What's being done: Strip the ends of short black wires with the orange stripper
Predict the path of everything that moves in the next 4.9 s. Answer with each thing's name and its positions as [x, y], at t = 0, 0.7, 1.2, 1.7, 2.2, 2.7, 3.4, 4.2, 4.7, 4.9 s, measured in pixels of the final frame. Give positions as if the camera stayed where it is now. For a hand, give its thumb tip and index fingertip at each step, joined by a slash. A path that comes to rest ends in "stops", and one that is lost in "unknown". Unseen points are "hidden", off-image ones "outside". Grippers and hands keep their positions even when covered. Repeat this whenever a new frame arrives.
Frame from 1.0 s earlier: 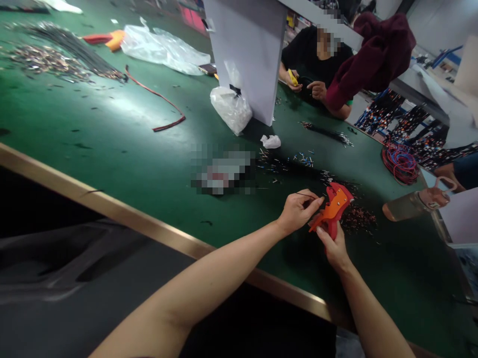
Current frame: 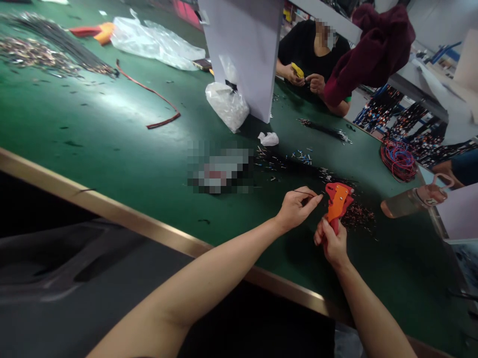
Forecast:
orange and red wire stripper: [337, 206] [328, 209] [326, 210] [325, 210] [325, 211] [337, 208] [318, 205] [324, 215] stops
short black wire: [308, 193] [301, 179] [303, 180] [303, 179] [303, 180] [299, 176] [300, 181] [310, 201] [305, 191] [310, 196]
left hand: [323, 197]/[319, 205] [309, 176]/[306, 187] [312, 178]/[308, 189] [312, 178]/[307, 189] [313, 179]/[308, 191] [309, 176]/[305, 186] [310, 181]/[307, 190] [321, 201]/[317, 208] [316, 192]/[310, 201] [322, 198]/[314, 207]
right hand: [324, 219]/[323, 223] [320, 235]/[313, 218] [318, 236]/[311, 218] [316, 233]/[311, 222] [315, 229]/[315, 229] [325, 227]/[321, 212] [317, 220]/[326, 203] [332, 217]/[326, 219] [343, 208]/[341, 206] [331, 213]/[329, 208]

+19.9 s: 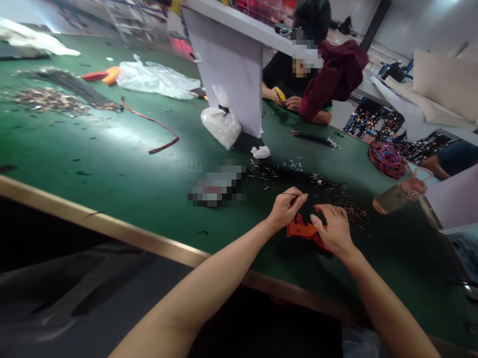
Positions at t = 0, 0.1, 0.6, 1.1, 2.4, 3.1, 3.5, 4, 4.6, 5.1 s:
orange and red wire stripper: [306, 231] [306, 231] [306, 231] [306, 232] [348, 216] [342, 219] [338, 222] stops
short black wire: [298, 196] [298, 199] [301, 201] [282, 185] [302, 189] [310, 195] [306, 192] [306, 192] stops
left hand: [306, 196]/[304, 205] [308, 200]/[305, 208] [309, 202]/[303, 210] [289, 183]/[283, 191] [311, 191]/[306, 198] [317, 194]/[312, 203] stops
right hand: [313, 215]/[311, 210] [310, 212]/[309, 215] [320, 230]/[317, 242] [312, 245]/[312, 224] [349, 226]/[336, 221] [340, 237]/[331, 226] [338, 242]/[327, 229] [338, 244]/[325, 231] [336, 243]/[328, 241] [336, 238]/[329, 237]

